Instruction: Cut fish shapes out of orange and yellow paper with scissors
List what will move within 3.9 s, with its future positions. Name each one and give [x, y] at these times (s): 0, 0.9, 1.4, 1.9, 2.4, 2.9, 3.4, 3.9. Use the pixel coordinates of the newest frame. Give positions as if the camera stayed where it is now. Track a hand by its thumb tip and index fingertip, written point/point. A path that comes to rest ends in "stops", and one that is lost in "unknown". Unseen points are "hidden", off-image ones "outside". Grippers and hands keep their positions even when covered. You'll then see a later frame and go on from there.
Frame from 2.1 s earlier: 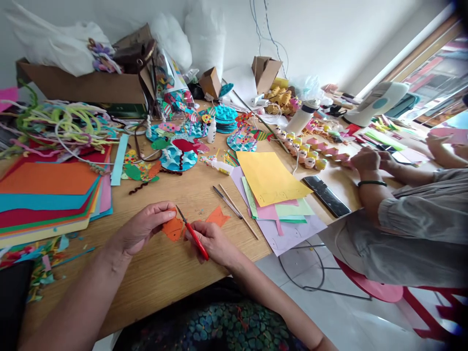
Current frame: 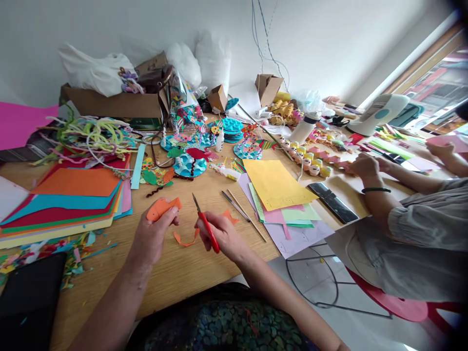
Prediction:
red-handled scissors: [205, 224] [203, 242] [205, 242] [205, 243] [205, 245] [207, 247] stops
orange paper fish cutout: [162, 208] [168, 211] [170, 211] [171, 211] [173, 212] [175, 213] [176, 214] [178, 215]
left hand: [178, 209]/[176, 211] [188, 213]/[184, 214] [188, 214]/[186, 216] [189, 216]/[187, 216] [189, 217]/[187, 218] [189, 219]/[189, 222] stops
right hand: [194, 221]/[199, 232] [194, 236]/[202, 252] [196, 239]/[205, 251] [196, 239]/[206, 252] [196, 242]/[207, 254] [198, 243]/[208, 256] stops

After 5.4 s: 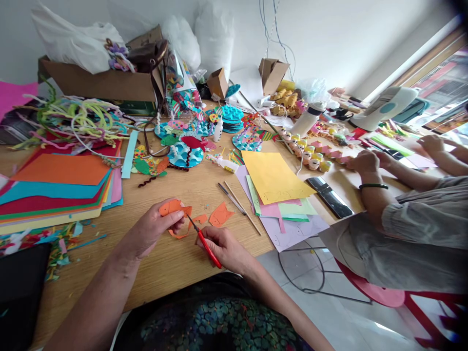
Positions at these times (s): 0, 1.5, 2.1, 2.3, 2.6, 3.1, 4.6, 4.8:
red-handled scissors: [204, 241] [216, 225] [214, 235] stops
orange paper fish cutout: [173, 208] [182, 215] [187, 213] [186, 211] [187, 214] [189, 216] [199, 220] [200, 220]
left hand: [187, 213]/[185, 213] [188, 209]/[185, 210] [194, 206]/[189, 207] [194, 205]/[188, 207] [195, 207]/[190, 209] [197, 208]/[193, 212] [206, 210]/[202, 217] [206, 209]/[203, 216]
right hand: [196, 238]/[202, 250] [205, 222]/[210, 231] [202, 234]/[208, 243] [203, 234]/[209, 243] [202, 235]/[207, 245] [209, 235]/[205, 247] [208, 232]/[207, 246] [207, 231]/[208, 245]

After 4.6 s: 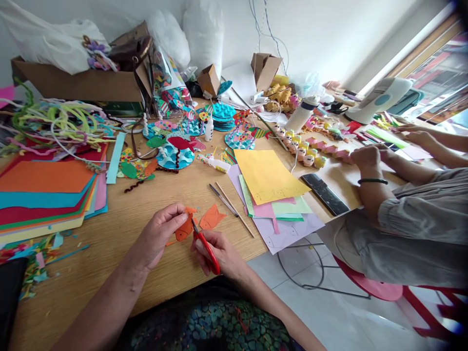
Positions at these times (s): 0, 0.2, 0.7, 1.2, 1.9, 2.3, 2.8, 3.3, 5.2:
red-handled scissors: [204, 245] [204, 244] [204, 244] [204, 245] [204, 247] [203, 249] [199, 251] [191, 248] [197, 247]
orange paper fish cutout: [184, 227] [185, 227] [184, 229] [183, 230] [182, 232] [179, 236] [169, 240] [157, 243] [61, 194]
left hand: [192, 215]/[188, 223] [192, 215]/[188, 222] [193, 217]/[188, 225] [192, 218]/[187, 226] [192, 217]/[186, 228] [189, 221]/[186, 229] [182, 225]/[177, 234] [171, 227]/[162, 238] [77, 199]/[82, 194]
right hand: [194, 240]/[195, 253] [193, 238]/[195, 253] [191, 241]/[194, 252] [191, 242]/[196, 254] [191, 243]/[195, 255] [189, 246]/[196, 257] [184, 251]/[191, 260] [177, 247]/[191, 260] [191, 249]/[196, 253]

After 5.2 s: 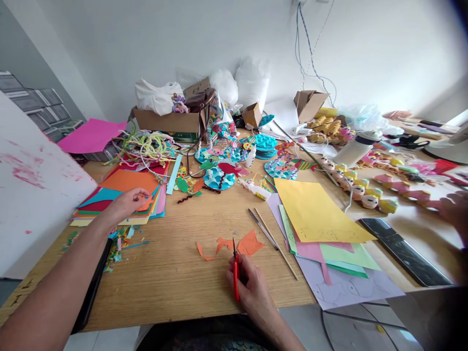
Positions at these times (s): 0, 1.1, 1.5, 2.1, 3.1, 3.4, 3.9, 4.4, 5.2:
red-handled scissors: [235, 270] [233, 270] [258, 266] [277, 259] [258, 236] [258, 237] [258, 238] [259, 237] [268, 240]
orange paper fish cutout: [143, 196] [178, 215] stops
curved orange paper scrap: [208, 257] [208, 257] [208, 257] [208, 257] [208, 257] [208, 257] [232, 233] [230, 229] [230, 224]
left hand: [150, 202]/[152, 198] [174, 210]/[179, 208] [199, 248]/[207, 242] [221, 251]/[233, 242] [222, 234]/[229, 231] [210, 260]/[215, 261] [221, 244]/[231, 237] [234, 251]/[238, 245] [240, 241]/[241, 239]
right hand: [229, 271]/[233, 276] [230, 274]/[234, 278] [245, 266]/[246, 264] [271, 265]/[270, 262] [263, 248]/[261, 235] [262, 247]/[260, 236] [264, 247]/[260, 236] [264, 248]/[261, 236] [269, 248]/[266, 245]

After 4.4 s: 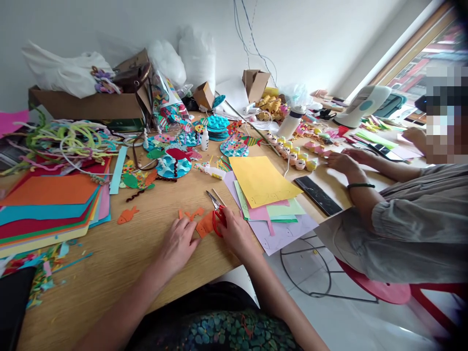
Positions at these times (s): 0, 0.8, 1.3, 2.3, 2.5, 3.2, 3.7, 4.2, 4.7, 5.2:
red-handled scissors: [218, 214] [224, 214] [220, 214] [202, 208] [201, 206] [198, 251] stops
orange paper piece with fish outline: [206, 224] [209, 221] [189, 220] [177, 224] [176, 223] [169, 217] [170, 216] stops
left hand: [195, 234]/[199, 227] [196, 223]/[198, 220] [191, 222]/[193, 222] [184, 224]/[187, 218] [185, 225]/[189, 220] [181, 218]/[179, 219] [183, 217]/[181, 220] [183, 218]/[180, 223] [182, 221]/[181, 223] [184, 220]/[183, 226]
right hand: [222, 222]/[219, 212] [224, 221]/[223, 220] [206, 220]/[211, 217] [185, 218]/[194, 210] [181, 216]/[191, 207] [186, 245]/[191, 258] [186, 244]/[189, 259] [185, 246]/[187, 260] [186, 248]/[194, 262] [186, 248]/[194, 261]

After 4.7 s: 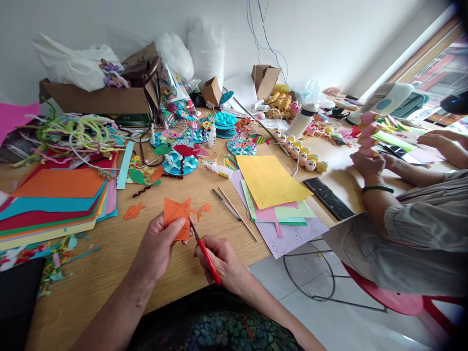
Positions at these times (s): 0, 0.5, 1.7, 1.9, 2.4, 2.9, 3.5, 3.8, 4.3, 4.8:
orange paper piece with fish outline: [177, 217] [179, 218] [182, 222] [183, 223] [183, 224] [185, 225] [184, 227] stops

